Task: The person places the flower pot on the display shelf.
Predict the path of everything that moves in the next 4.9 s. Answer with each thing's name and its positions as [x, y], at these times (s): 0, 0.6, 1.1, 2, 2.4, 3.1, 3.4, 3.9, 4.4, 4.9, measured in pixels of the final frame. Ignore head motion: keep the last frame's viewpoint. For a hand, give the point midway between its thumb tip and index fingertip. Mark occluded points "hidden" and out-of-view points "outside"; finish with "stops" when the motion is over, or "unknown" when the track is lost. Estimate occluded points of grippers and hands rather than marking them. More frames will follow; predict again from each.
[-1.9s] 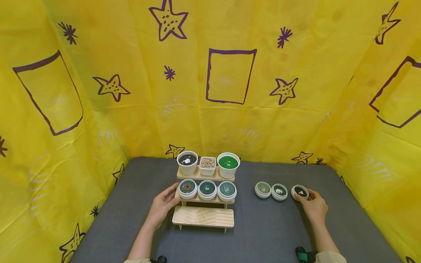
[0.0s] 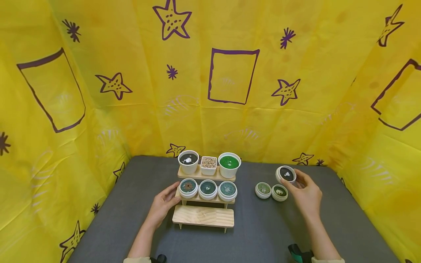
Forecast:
small white pot with dark navy filling: [286, 175] [269, 172] [244, 173] [199, 202] [190, 211] stops
right hand: [287, 175] [269, 173] [243, 176] [197, 205] [186, 214] [183, 215] [183, 214] [183, 213] [189, 214] [206, 221]

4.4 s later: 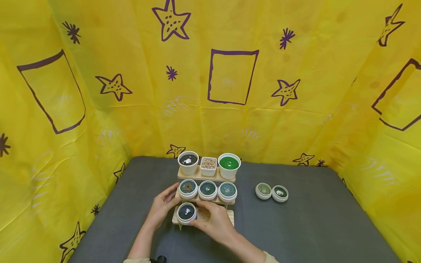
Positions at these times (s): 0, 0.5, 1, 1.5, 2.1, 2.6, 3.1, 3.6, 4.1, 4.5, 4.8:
right hand: [188, 215] [206, 222] [227, 222] [258, 207] [281, 190] [282, 192] [281, 194] [280, 194] [284, 192] [283, 189] [275, 188]

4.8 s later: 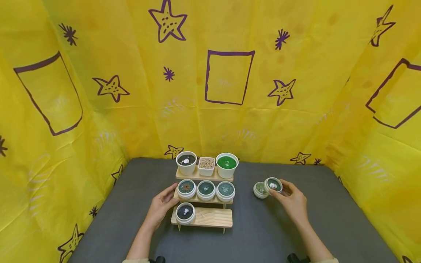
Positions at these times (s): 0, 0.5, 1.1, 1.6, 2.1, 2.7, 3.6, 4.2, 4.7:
small white pot with dark green filling: [273, 186] [260, 188] [245, 198] [227, 209] [214, 214] [207, 214] stops
right hand: [273, 186] [259, 190] [244, 200] [225, 211] [212, 216] [203, 216] [204, 215] [219, 216] [246, 202]

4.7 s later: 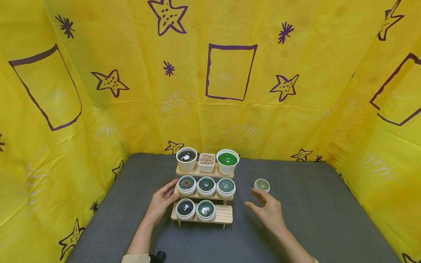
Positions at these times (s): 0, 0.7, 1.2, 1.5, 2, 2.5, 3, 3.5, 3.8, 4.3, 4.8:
small white pot with light green filling: [262, 186] [262, 186] [262, 186] [262, 186] [262, 186] [258, 189] [251, 194] [243, 203] [239, 209] [229, 212] [226, 211]
right hand: [246, 199] [264, 185] [264, 187] [263, 187] [262, 187] [258, 190] [251, 196] [242, 205] [237, 212] [227, 214] [224, 214]

